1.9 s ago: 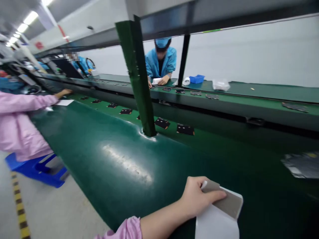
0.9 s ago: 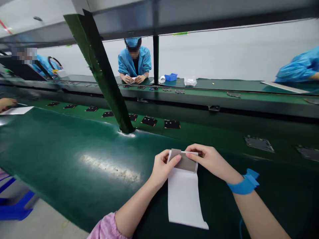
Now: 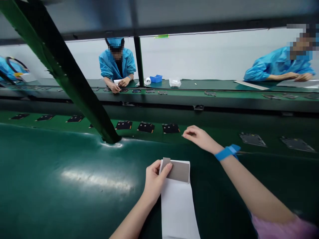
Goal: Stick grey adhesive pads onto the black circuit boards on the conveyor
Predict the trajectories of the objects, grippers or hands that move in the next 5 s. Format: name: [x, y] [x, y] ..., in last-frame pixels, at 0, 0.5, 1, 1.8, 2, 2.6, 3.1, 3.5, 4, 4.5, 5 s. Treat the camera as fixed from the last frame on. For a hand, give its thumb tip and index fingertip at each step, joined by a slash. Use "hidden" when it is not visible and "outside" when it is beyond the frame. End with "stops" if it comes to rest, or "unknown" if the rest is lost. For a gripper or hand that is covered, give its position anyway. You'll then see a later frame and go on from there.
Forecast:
white backing sheet with grey adhesive pads: [177, 196] [177, 183] [176, 187] [174, 191] [175, 191] [174, 191] [174, 194] [174, 193] [173, 189] [173, 193] [175, 192]
right hand: [182, 134]/[183, 137] [179, 124]/[180, 126] [185, 122]/[185, 123] [171, 142]/[174, 147] [174, 125]/[175, 128] [178, 126]/[179, 124] [166, 157]/[170, 160] [166, 138]/[167, 140] [169, 126]/[171, 128] [177, 127]/[180, 131] [181, 127]/[180, 129]

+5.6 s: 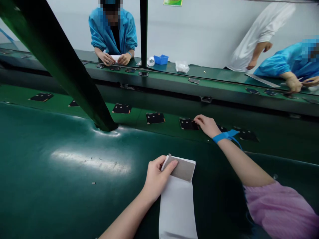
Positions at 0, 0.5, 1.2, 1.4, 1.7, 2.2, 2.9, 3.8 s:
black circuit board: [156, 118] [156, 118] [156, 118] [156, 118] [156, 118] [156, 118] [156, 118] [206, 127]
right hand: [195, 120]/[193, 122] [198, 122]/[198, 124] [181, 147]/[181, 150] [172, 156]/[172, 158] [169, 159]/[170, 160] [172, 149]/[175, 156] [194, 119]/[193, 122] [196, 129]/[201, 126]

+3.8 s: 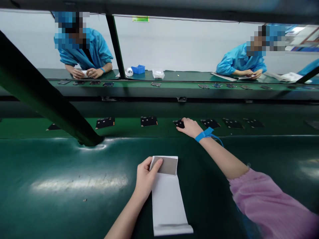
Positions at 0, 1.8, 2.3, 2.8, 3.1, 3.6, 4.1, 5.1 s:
white backing sheet with grey adhesive pads: [167, 189] hidden hidden [195, 186] [199, 206] [193, 211] [194, 211] [193, 203]
black circuit board: [253, 123] [283, 118] [306, 126] stops
black circuit board: [179, 123] [232, 123] stops
right hand: [177, 127]/[181, 123] [268, 121]/[273, 120] [312, 121]/[310, 121] [224, 148]/[217, 138] [207, 176]/[199, 168] [201, 173]/[199, 177] [207, 173]/[203, 181] [224, 151]/[221, 155]

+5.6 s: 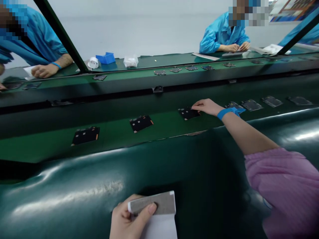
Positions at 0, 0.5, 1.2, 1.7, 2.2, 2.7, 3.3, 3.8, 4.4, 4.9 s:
white backing sheet with grey adhesive pads: [157, 222] [158, 223] outside outside outside [152, 233] [152, 232] [151, 237] outside outside
black circuit board: [189, 113] [189, 113] [206, 115] [246, 112] stops
black circuit board: [141, 123] [141, 123] [141, 123] [141, 123] [141, 123] [141, 123] [141, 123] [188, 116] [211, 122] [211, 122]
left hand: [154, 200]/[150, 212] [156, 200]/[151, 212] [153, 203]/[150, 213] [153, 204]/[151, 213] [153, 203]/[151, 213] [153, 200]/[153, 209] [153, 199]/[152, 210] [153, 200]/[151, 206] [151, 203]/[150, 208] [164, 222]/[160, 226]
right hand: [191, 108]/[191, 110] [194, 105]/[198, 101] [217, 107]/[216, 112] [166, 189]/[171, 195] [167, 188]/[172, 198] [180, 110]/[184, 114] [185, 110]/[187, 112] [185, 119]/[191, 116] [172, 165]/[174, 166] [179, 215]/[182, 222]

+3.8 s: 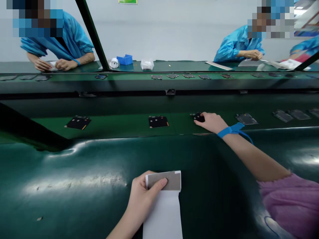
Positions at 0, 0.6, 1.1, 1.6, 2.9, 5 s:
white backing sheet with grey adhesive pads: [162, 204] [162, 209] [167, 232] outside [170, 213] [143, 200]
black circuit board: [198, 118] [220, 124] stops
left hand: [165, 178]/[162, 184] [165, 179]/[162, 184] [175, 192]/[170, 197] [187, 223]/[180, 221] [174, 189]/[172, 196] [148, 171]/[147, 172]
right hand: [195, 120]/[200, 119] [184, 153]/[184, 156] [188, 188]/[190, 194] unknown

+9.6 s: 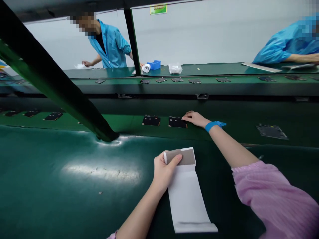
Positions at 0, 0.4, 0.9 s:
right hand: [181, 118]/[183, 122] [187, 117]/[187, 115] [180, 150]/[184, 152]

